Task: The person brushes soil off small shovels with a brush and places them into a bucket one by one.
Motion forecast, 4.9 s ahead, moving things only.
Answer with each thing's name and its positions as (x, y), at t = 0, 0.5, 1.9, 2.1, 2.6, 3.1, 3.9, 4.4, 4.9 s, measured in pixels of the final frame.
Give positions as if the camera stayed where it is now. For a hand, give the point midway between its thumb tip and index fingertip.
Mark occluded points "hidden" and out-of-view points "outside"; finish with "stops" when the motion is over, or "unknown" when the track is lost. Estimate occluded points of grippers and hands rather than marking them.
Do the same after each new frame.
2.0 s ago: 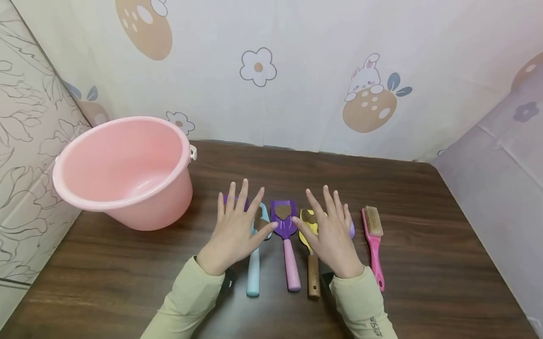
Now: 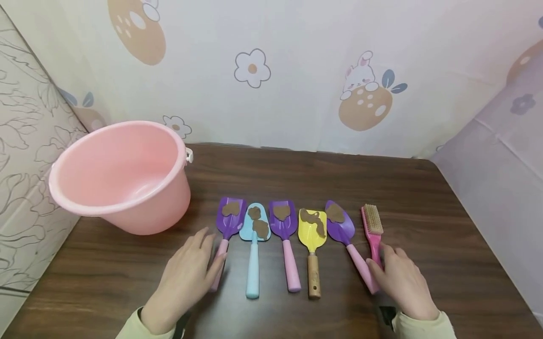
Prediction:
pink scrubbing brush: (374, 237) (374, 237) (392, 238) (386, 237) (373, 233) (367, 229) (368, 228) (367, 226) (352, 230)
left hand: (227, 247) (226, 250) (220, 249) (220, 248) (221, 250) (226, 253) (224, 251) (219, 252) (237, 255)
right hand: (385, 257) (386, 260) (410, 248) (406, 249) (395, 255) (386, 250) (383, 246) (381, 243) (370, 244)

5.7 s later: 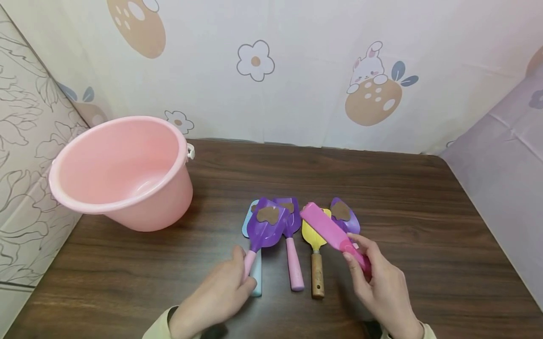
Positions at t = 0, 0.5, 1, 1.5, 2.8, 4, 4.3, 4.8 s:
pink scrubbing brush: (339, 239) (319, 246) (303, 253) (300, 257) (314, 240) (297, 259) (293, 259) (300, 252)
purple square shovel with pink handle: (260, 239) (265, 244) (267, 251) (269, 253) (273, 252) (269, 256) stops
left hand: (257, 274) (264, 280) (266, 282) (269, 281) stops
right hand: (355, 248) (336, 254) (320, 263) (316, 266) (331, 248) (313, 267) (311, 269) (319, 260)

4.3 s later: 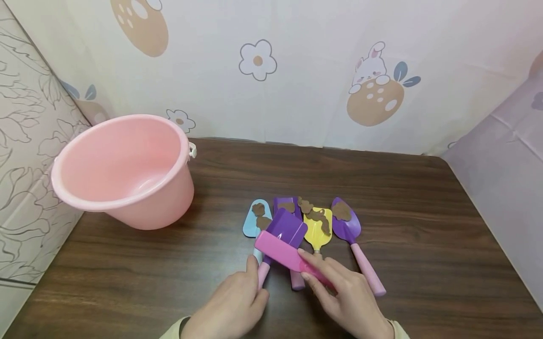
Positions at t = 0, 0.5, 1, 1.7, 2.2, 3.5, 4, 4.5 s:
pink scrubbing brush: (294, 259) (301, 251) (342, 227) (310, 253) (292, 262) (325, 240) (292, 272) (310, 260)
purple square shovel with pink handle: (271, 256) (273, 256) (273, 255) (272, 248) (274, 245) (277, 250) (278, 246) (281, 252)
left hand: (271, 281) (272, 278) (269, 284) (272, 278) (275, 273) (278, 279) (280, 272) (282, 279)
right hand: (312, 269) (320, 260) (357, 236) (327, 260) (313, 276) (344, 258) (308, 286) (320, 270)

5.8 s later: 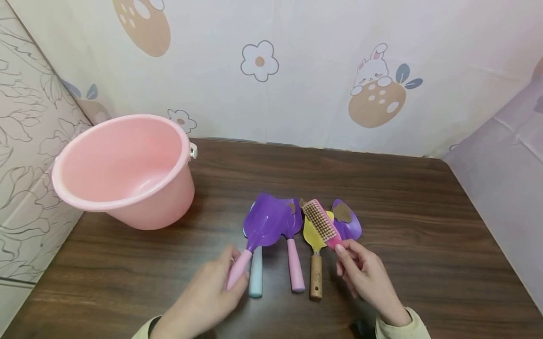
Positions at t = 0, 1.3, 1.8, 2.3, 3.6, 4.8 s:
pink scrubbing brush: (329, 234) (329, 240) (326, 242) (325, 242) (326, 244) (325, 247)
purple square shovel with pink handle: (256, 238) (153, 155) (134, 156) (135, 163) hidden hidden
left hand: (254, 272) (149, 188) (124, 179) (121, 179) unknown
right hand: (345, 253) (344, 257) (342, 260) (343, 260) stops

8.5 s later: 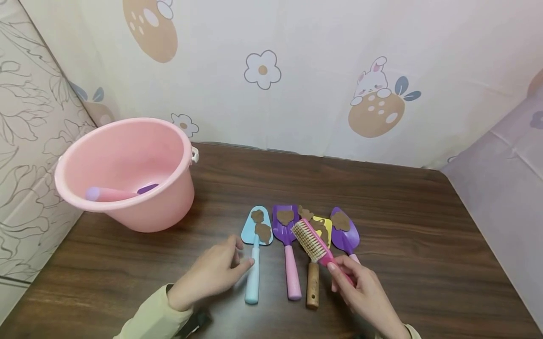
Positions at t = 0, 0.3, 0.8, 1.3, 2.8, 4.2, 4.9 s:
pink scrubbing brush: (321, 252) (321, 252) (320, 252) (321, 252) (311, 260) (304, 264) (311, 254)
light blue shovel: (256, 245) (256, 245) (257, 244) (253, 246) (260, 252) (265, 256) (268, 263)
left hand: (257, 256) (260, 265) (263, 263) (259, 263) (268, 271) (276, 273) (277, 284)
right hand: (338, 271) (338, 271) (337, 271) (337, 271) (329, 276) (324, 275) (332, 269)

